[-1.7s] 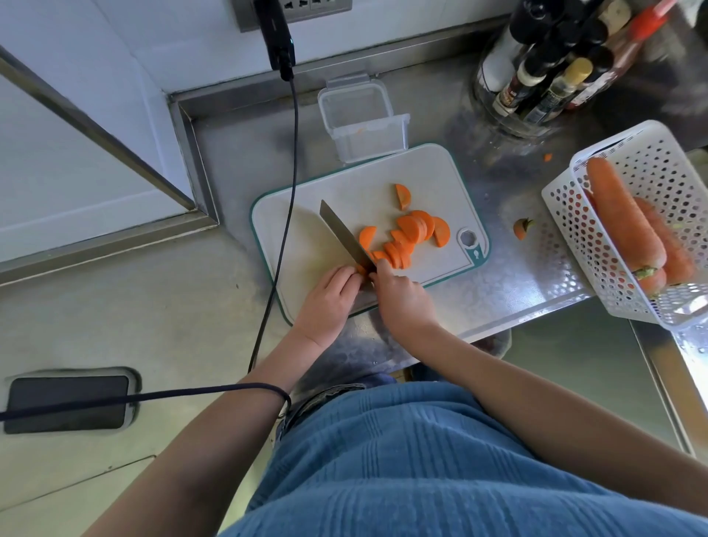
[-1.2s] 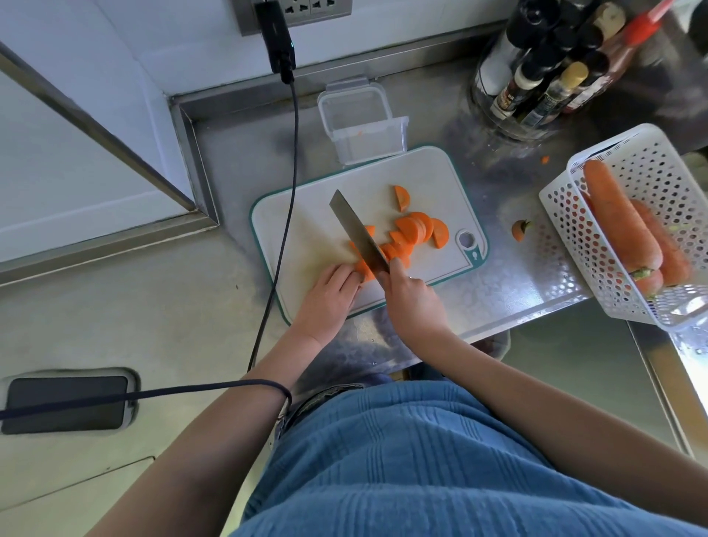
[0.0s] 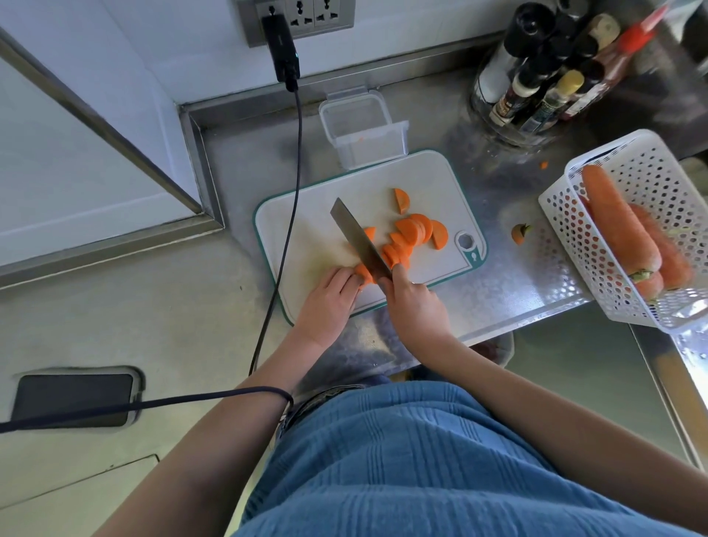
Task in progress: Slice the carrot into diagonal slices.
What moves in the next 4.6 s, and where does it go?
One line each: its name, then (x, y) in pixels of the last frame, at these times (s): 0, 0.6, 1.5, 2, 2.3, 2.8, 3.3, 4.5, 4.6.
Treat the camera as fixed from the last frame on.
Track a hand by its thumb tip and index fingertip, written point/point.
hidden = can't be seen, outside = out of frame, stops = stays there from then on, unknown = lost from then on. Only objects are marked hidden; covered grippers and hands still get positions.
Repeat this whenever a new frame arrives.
kitchen knife with black handle: (365, 246) (357, 246) (356, 249) (359, 242) (360, 243) (350, 252) (346, 244) (354, 248) (352, 249)
left hand: (357, 284)/(359, 277) (351, 282)/(355, 278) (352, 284)/(354, 284) (349, 289)/(353, 282) (347, 286)/(345, 285) (342, 293)/(346, 281) (344, 293)/(345, 285) (350, 288)/(344, 283) (344, 289)/(340, 284)
right hand: (385, 279)/(395, 280) (376, 281)/(383, 280) (386, 291)/(386, 288) (377, 271)/(388, 275) (378, 274)/(388, 280) (380, 291)/(381, 288) (366, 269)/(379, 273) (374, 277)/(386, 282) (374, 279)/(386, 283)

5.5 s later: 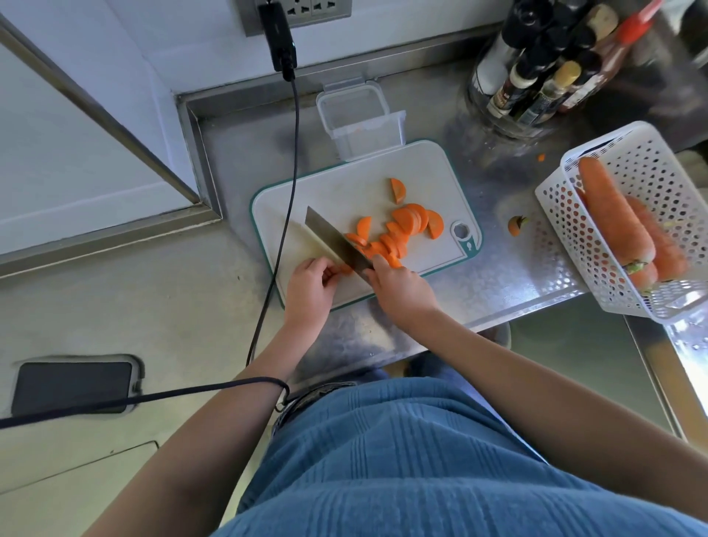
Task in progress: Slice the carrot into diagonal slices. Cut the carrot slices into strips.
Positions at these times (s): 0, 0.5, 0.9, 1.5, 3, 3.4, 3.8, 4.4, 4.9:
kitchen knife with black handle: (345, 247) (357, 258) (380, 274) (428, 248) (363, 207) (375, 200) (409, 205) (424, 222) (426, 208)
pile of half-moon carrot slices: (399, 229) (399, 229) (399, 229) (392, 235) (334, 212) (328, 212) (310, 218) (312, 225) (312, 225)
small stack of carrot slices: hidden hidden hidden hidden hidden hidden (337, 196) (401, 231) (401, 235)
left hand: (339, 276)/(338, 273) (357, 288)/(361, 274) (370, 263)/(360, 261) (327, 268)/(319, 253) (328, 232)/(306, 206) (346, 216)/(315, 195) (345, 202)/(330, 189) (403, 222)/(402, 226) (395, 233)/(397, 239)
right hand: (366, 266)/(377, 267) (395, 288)/(402, 261) (402, 292)/(406, 266) (446, 267)/(457, 263) (387, 251)/(377, 246) (391, 237)/(387, 238) (426, 245)/(422, 242) (443, 256)/(439, 263) (438, 245)/(437, 248)

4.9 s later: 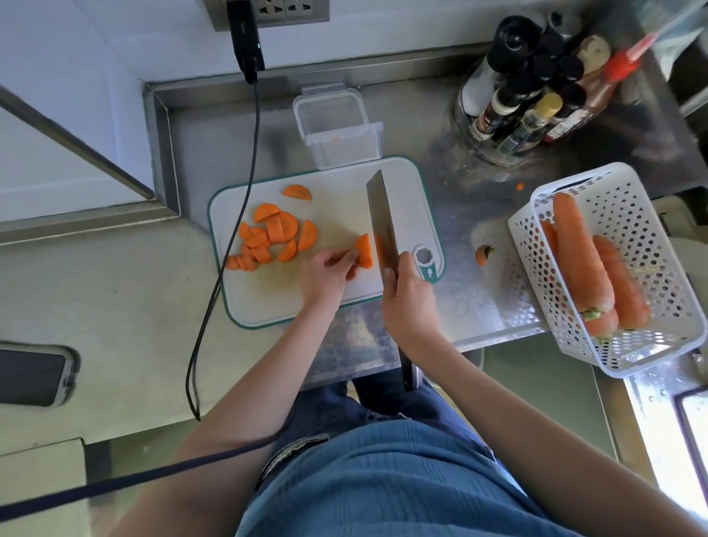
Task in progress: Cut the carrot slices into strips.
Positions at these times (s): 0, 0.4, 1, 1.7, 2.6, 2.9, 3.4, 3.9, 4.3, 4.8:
kitchen knife with black handle: (384, 230) (366, 227) (363, 225) (336, 215) (391, 228) (378, 226) (367, 222) (376, 221) (373, 226) (370, 226)
left hand: (355, 250)/(356, 257) (360, 252)/(364, 264) (360, 251)/(363, 263) (343, 247)/(347, 255) (372, 271)/(366, 235) (370, 267)/(366, 241) (363, 246)/(368, 244) (366, 246)/(373, 243) (372, 263)/(369, 247) (365, 246)/(368, 245)
right hand: (392, 270)/(391, 273) (381, 271)/(379, 271) (385, 276)/(378, 271) (371, 277)/(358, 231) (400, 273)/(400, 272) (386, 269)/(387, 274) (384, 273)/(380, 273) (387, 267)/(386, 270) (387, 277)/(384, 277) (386, 281)/(381, 277)

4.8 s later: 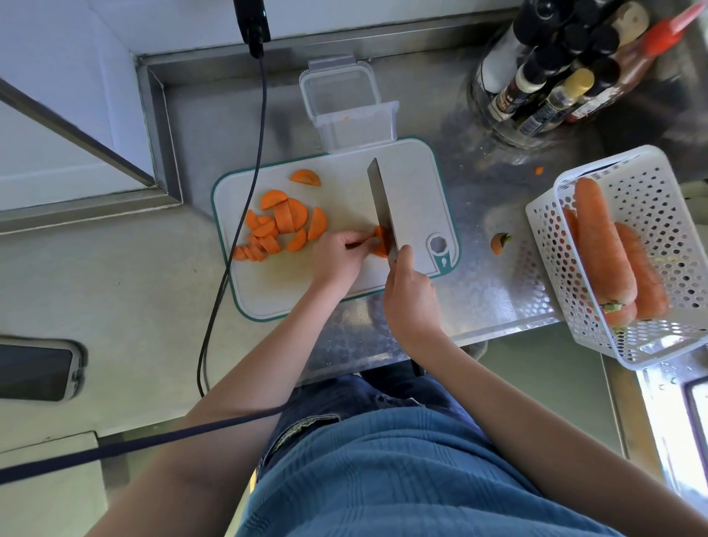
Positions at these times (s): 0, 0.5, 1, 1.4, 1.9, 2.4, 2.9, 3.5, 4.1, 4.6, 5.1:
kitchen knife with black handle: (384, 215) (378, 215) (375, 214) (378, 215) (383, 231) (456, 226) (433, 227) (405, 223) (402, 221) (384, 227) (384, 229)
small stack of carrot slices: (378, 241) (378, 242) (380, 240) (380, 243) (387, 241) (390, 242) (381, 237) (377, 259) stops
left hand: (378, 236)/(381, 235) (375, 237)/(377, 236) (376, 237)/(375, 238) (377, 235)/(376, 236) (346, 222)/(352, 211) (359, 256)/(402, 211) (380, 257)/(383, 228) (384, 275)/(374, 238) (386, 280)/(378, 238) (380, 275)/(372, 253) (376, 278)/(372, 251)
right hand: (401, 272)/(396, 269) (398, 274)/(390, 264) (397, 273)/(390, 254) (395, 263)/(394, 258) (414, 259)/(428, 249) (465, 256)/(482, 262) (446, 264)/(461, 270) (416, 262)/(421, 270) (413, 260)/(417, 271) (402, 271)/(405, 271) (410, 276)/(407, 270)

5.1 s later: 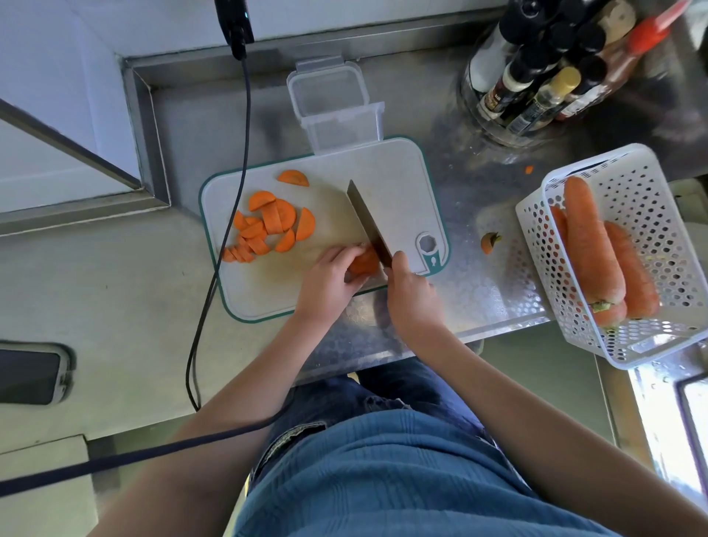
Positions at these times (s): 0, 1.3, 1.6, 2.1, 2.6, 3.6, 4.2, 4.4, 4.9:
kitchen knife with black handle: (372, 229) (361, 227) (362, 223) (371, 215) (359, 220) (359, 215) (352, 217) stops
small stack of carrot slices: (364, 262) (361, 256) (362, 254) (359, 253) (359, 254) (358, 253) stops
left hand: (365, 278)/(361, 251) (357, 271)/(352, 256) (357, 271)/(354, 252) (359, 265)/(353, 243) (362, 263)/(352, 254) (354, 262)/(350, 248) (355, 259)/(350, 255) (350, 254)/(349, 251) (344, 259)/(344, 253)
right hand: (398, 277)/(396, 270) (394, 285)/(387, 266) (388, 271)/(386, 252) (384, 258)/(390, 253) (384, 270)/(386, 247) (374, 255)/(381, 248) (375, 264)/(376, 251) (379, 266)/(378, 251) (382, 276)/(374, 259)

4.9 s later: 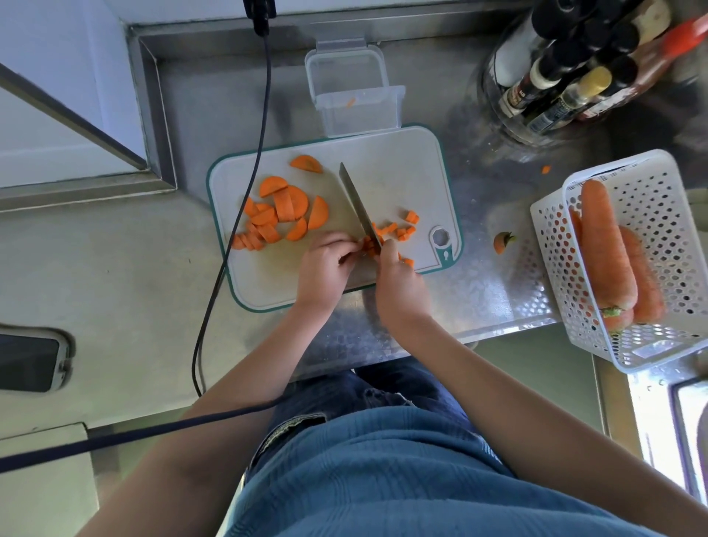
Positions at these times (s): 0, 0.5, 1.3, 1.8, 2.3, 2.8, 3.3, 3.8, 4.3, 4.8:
kitchen knife with black handle: (363, 214) (366, 211) (411, 215) (429, 246) (434, 254) (474, 207) (454, 206) (494, 201) (474, 204) (440, 197)
small stack of carrot slices: (374, 242) (376, 241) (422, 228) (427, 228) (428, 224) (407, 229) (410, 221) (399, 216) (409, 218) (407, 222)
left hand: (357, 253)/(357, 246) (362, 256)/(358, 247) (406, 253)/(414, 239) (422, 224)/(427, 211) (440, 223)/(438, 227) (402, 277)/(376, 211) (400, 230)/(381, 189) (429, 241)/(432, 233) (423, 223)/(421, 220) (401, 256)/(367, 210)
right hand: (395, 271)/(387, 254) (391, 262)/(391, 242) (446, 242)/(464, 228) (456, 276)/(464, 243) (460, 281)/(469, 252) (484, 248)/(483, 247) (463, 249)/(459, 250) (489, 238)/(489, 248) (473, 242)/(475, 254) (449, 240)/(444, 244)

